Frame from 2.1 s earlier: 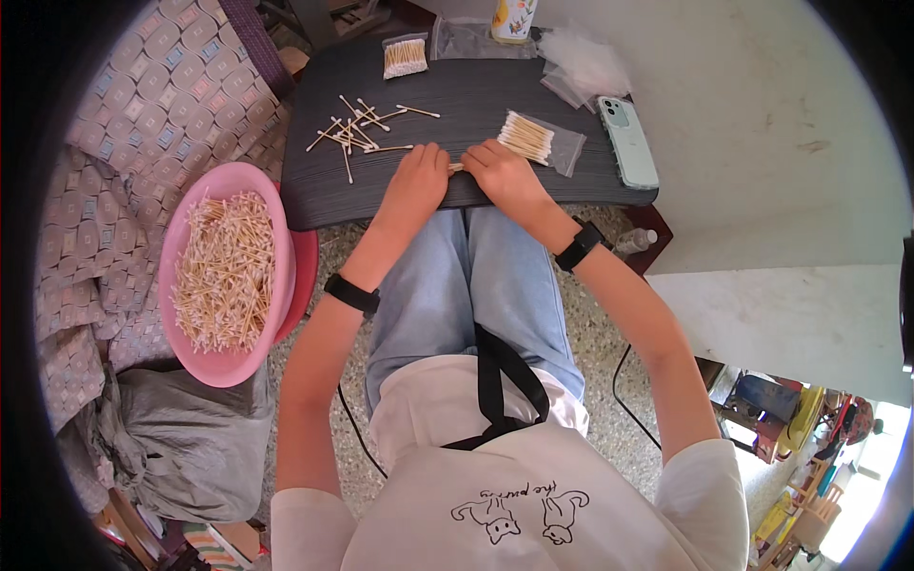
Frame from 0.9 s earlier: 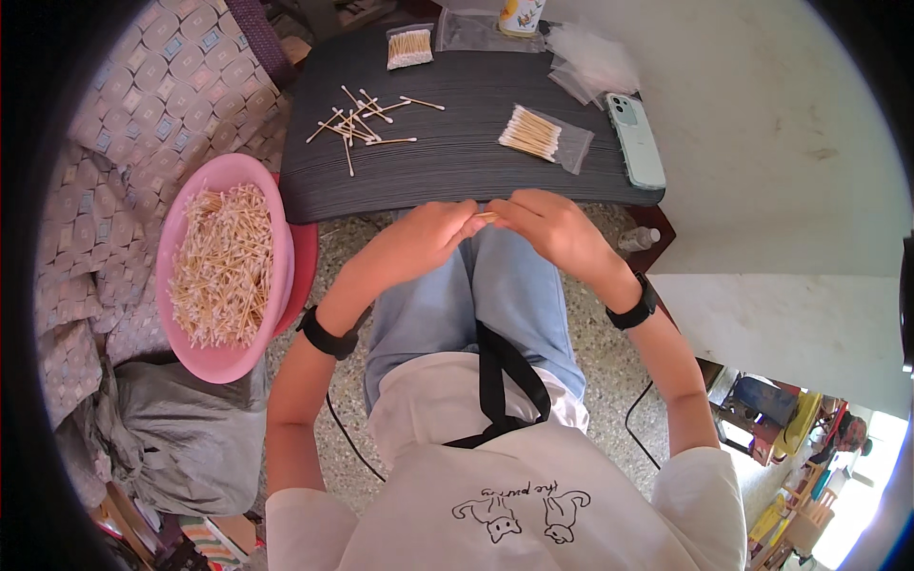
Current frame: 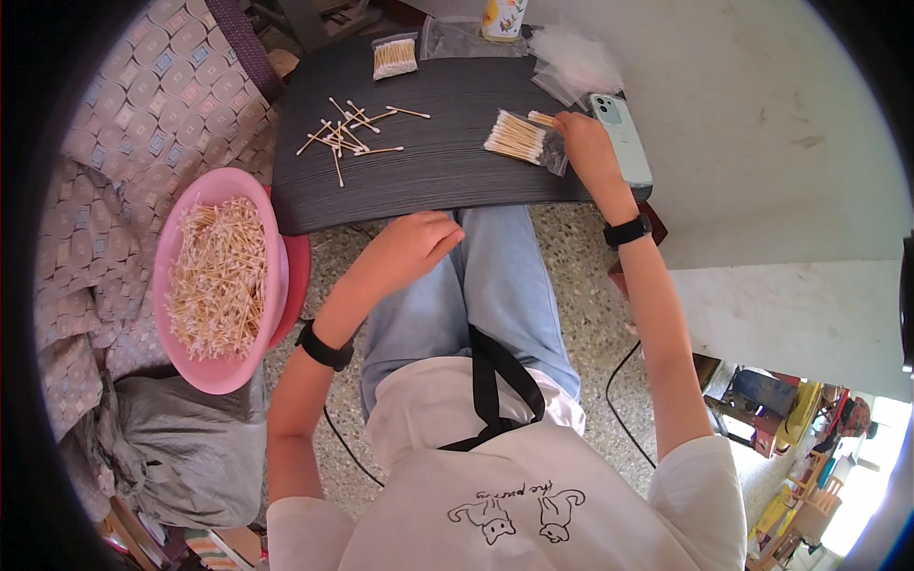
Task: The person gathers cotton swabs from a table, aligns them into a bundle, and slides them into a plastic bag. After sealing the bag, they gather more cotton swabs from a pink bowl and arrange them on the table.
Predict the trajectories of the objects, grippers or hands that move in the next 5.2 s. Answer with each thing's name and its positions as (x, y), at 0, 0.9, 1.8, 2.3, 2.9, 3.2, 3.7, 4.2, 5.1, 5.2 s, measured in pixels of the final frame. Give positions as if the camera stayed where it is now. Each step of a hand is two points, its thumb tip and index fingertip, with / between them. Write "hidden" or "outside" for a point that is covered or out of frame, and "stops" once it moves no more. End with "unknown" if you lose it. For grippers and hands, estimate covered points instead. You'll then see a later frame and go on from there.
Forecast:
small bundle of cotton swabs: (550, 121) (547, 157) (527, 177) (515, 174) (499, 159) (502, 161) (493, 158) (493, 157) hidden hidden
clear plastic bag of cotton swabs: (526, 141) (469, 165) (464, 164) stops
left hand: (460, 238)/(453, 235) (453, 190)/(470, 162) (498, 177)/(489, 179) (496, 175)/(488, 170) (496, 174)/(488, 168) (498, 173)/(492, 165) (501, 177)/(496, 169) (503, 179)/(491, 175) stops
right hand: (560, 128)/(558, 125) (558, 162)/(559, 159) (540, 182)/(540, 180) (525, 177)/(528, 180) (511, 164)/(510, 160) (508, 166)/(511, 144) (498, 164)/(497, 137) (514, 172)/(518, 156) (500, 162)/(495, 147) (498, 162)/(491, 150)

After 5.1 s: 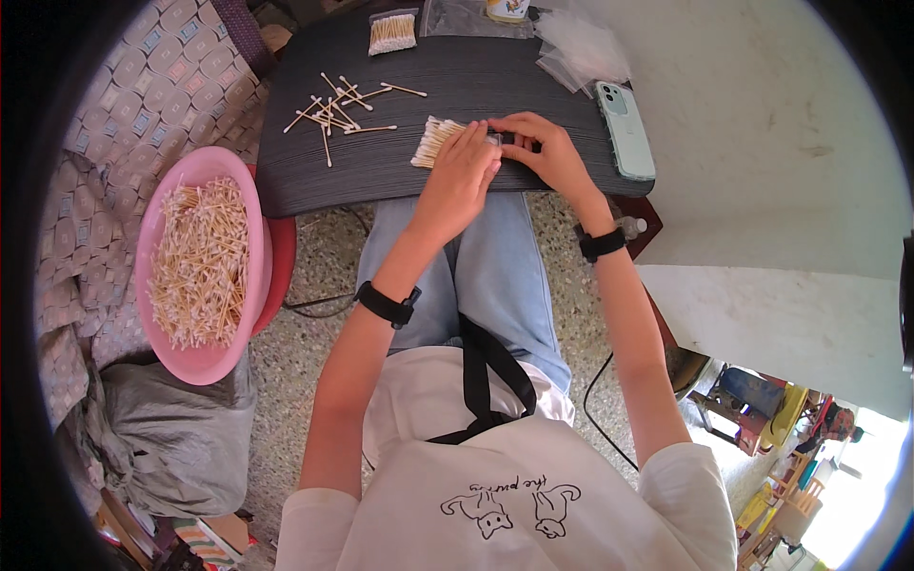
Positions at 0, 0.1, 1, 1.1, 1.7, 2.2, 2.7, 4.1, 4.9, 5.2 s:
clear plastic bag of cotton swabs: (458, 146) (457, 147) (454, 144) (454, 144) (450, 141) (450, 136) (449, 136) (466, 136) (547, 130) (549, 129)
left hand: (500, 162)/(491, 155) (499, 160)/(490, 157) (497, 150)/(491, 134) (493, 147)/(487, 133) (482, 146)/(483, 127) (475, 134)/(475, 113) (472, 134)/(474, 118) (483, 154)/(467, 113) (460, 156)/(449, 116) (362, 138)/(330, 99)
right hand: (502, 145)/(496, 129) (499, 145)/(492, 132) (504, 142)/(505, 138) (504, 144)/(506, 139) (504, 150)/(513, 148) (502, 150)/(513, 150) (502, 149)/(511, 150) (514, 147)/(523, 149) (602, 137)/(608, 118) (426, 150)/(422, 99)

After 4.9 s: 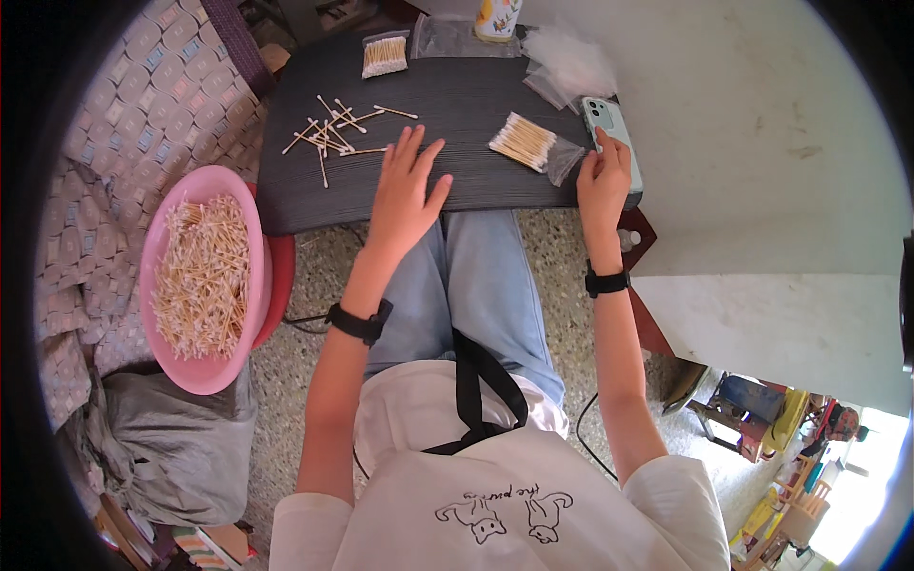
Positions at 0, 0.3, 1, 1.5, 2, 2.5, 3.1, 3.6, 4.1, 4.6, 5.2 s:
bunch of loose cotton swabs: (331, 131) (330, 131) (308, 136) (381, 145) (394, 153) (394, 159) (396, 151) (397, 151) (396, 148) (412, 147) (413, 151)
left hand: (450, 175)/(439, 136) (357, 159)/(325, 121) (336, 152)/(300, 134) (318, 118)/(272, 108) (384, 152)/(374, 118) (383, 151)/(357, 117) (410, 168)/(400, 130) (359, 178)/(354, 165) (366, 142)/(372, 128) (416, 157)/(408, 125) (414, 168)/(395, 127)
right hand: (589, 151)/(595, 132) (418, 170)/(412, 120) (334, 144)/(322, 127) (423, 149)/(408, 141) (436, 170)/(424, 146) (432, 168)/(426, 145) (412, 160)/(405, 120) (440, 153)/(426, 129) (428, 150)/(402, 118) (425, 146)/(405, 114) (422, 170)/(427, 133)

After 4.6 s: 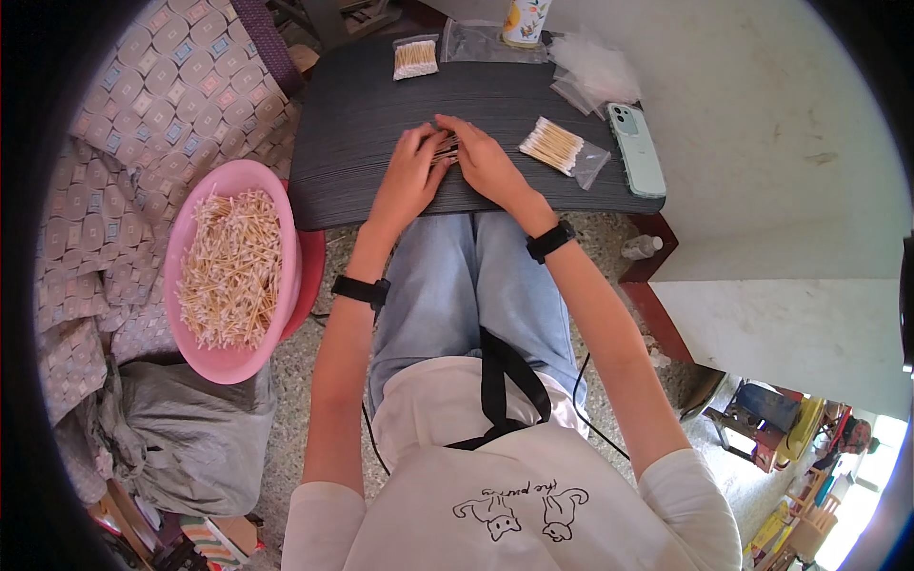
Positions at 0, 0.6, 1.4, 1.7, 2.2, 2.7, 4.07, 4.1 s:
left hand: (447, 159)/(439, 128) (445, 169)/(427, 129) (445, 166)/(433, 129) (446, 166)/(434, 129) (439, 173)/(435, 143) (438, 173)/(419, 135) (449, 204)/(440, 159) (451, 202)/(442, 158)
right hand: (457, 148)/(437, 116) (453, 172)/(458, 136) (448, 163)/(446, 136) (446, 152)/(446, 123) (451, 176)/(453, 142) (437, 159)/(439, 125) (457, 200)/(461, 162) (460, 194)/(463, 159)

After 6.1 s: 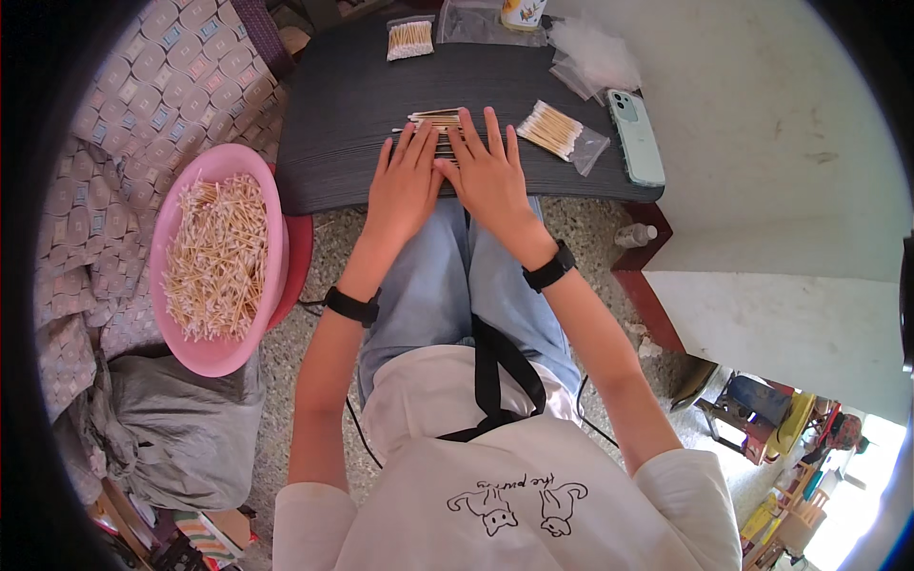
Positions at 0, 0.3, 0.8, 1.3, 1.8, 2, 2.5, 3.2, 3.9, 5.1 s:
bunch of loose cotton swabs: (441, 136) (438, 133) (433, 137) (435, 140) (440, 141) (437, 139) (442, 128) (464, 133) (449, 135) (449, 123)
left hand: (436, 168)/(434, 131) (437, 156)/(431, 122) (431, 145)/(410, 108) (423, 121)/(408, 91) (394, 117)/(395, 98) (388, 117)/(390, 97) (401, 102)/(399, 87) (443, 102)/(444, 92) (400, 100)/(404, 88) (439, 165)/(446, 142)
right hand: (435, 164)/(453, 128) (435, 152)/(451, 119) (439, 145)/(448, 111) (447, 117)/(443, 95) (470, 111)/(475, 90) (461, 115)/(478, 89) (429, 160)/(444, 87) (476, 114)/(475, 91) (474, 105)/(480, 77) (473, 163)/(463, 140)

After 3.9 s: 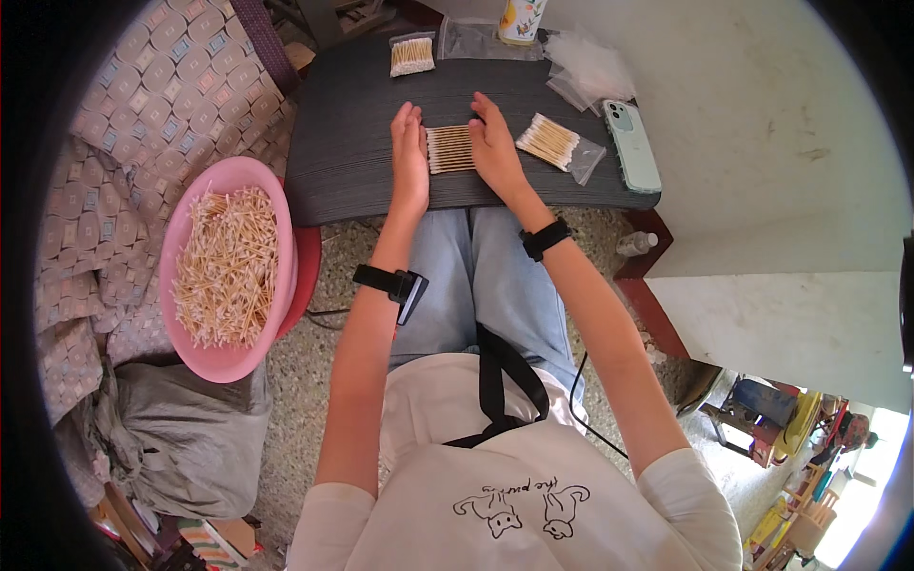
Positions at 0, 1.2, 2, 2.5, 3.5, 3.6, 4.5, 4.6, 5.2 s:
small bundle of cotton swabs: hidden (456, 168) (455, 177) (459, 180) (563, 204) (581, 193) (574, 176) (570, 174) (565, 165)
left hand: (403, 115)/(407, 103) (441, 178)/(448, 156) (445, 182)/(441, 174) (445, 184)/(444, 174) (555, 207)/(560, 200) (569, 203)/(569, 190) (563, 171)/(554, 166) (562, 170)/(555, 162) (565, 177)/(561, 149)
right hand: (473, 119)/(479, 91) (474, 176)/(464, 153) (476, 187)/(469, 175) (477, 185)/(474, 172) (566, 218)/(569, 206) (587, 211)/(588, 200) (586, 186)/(581, 193) (581, 180)/(577, 186) (571, 165)/(585, 146)

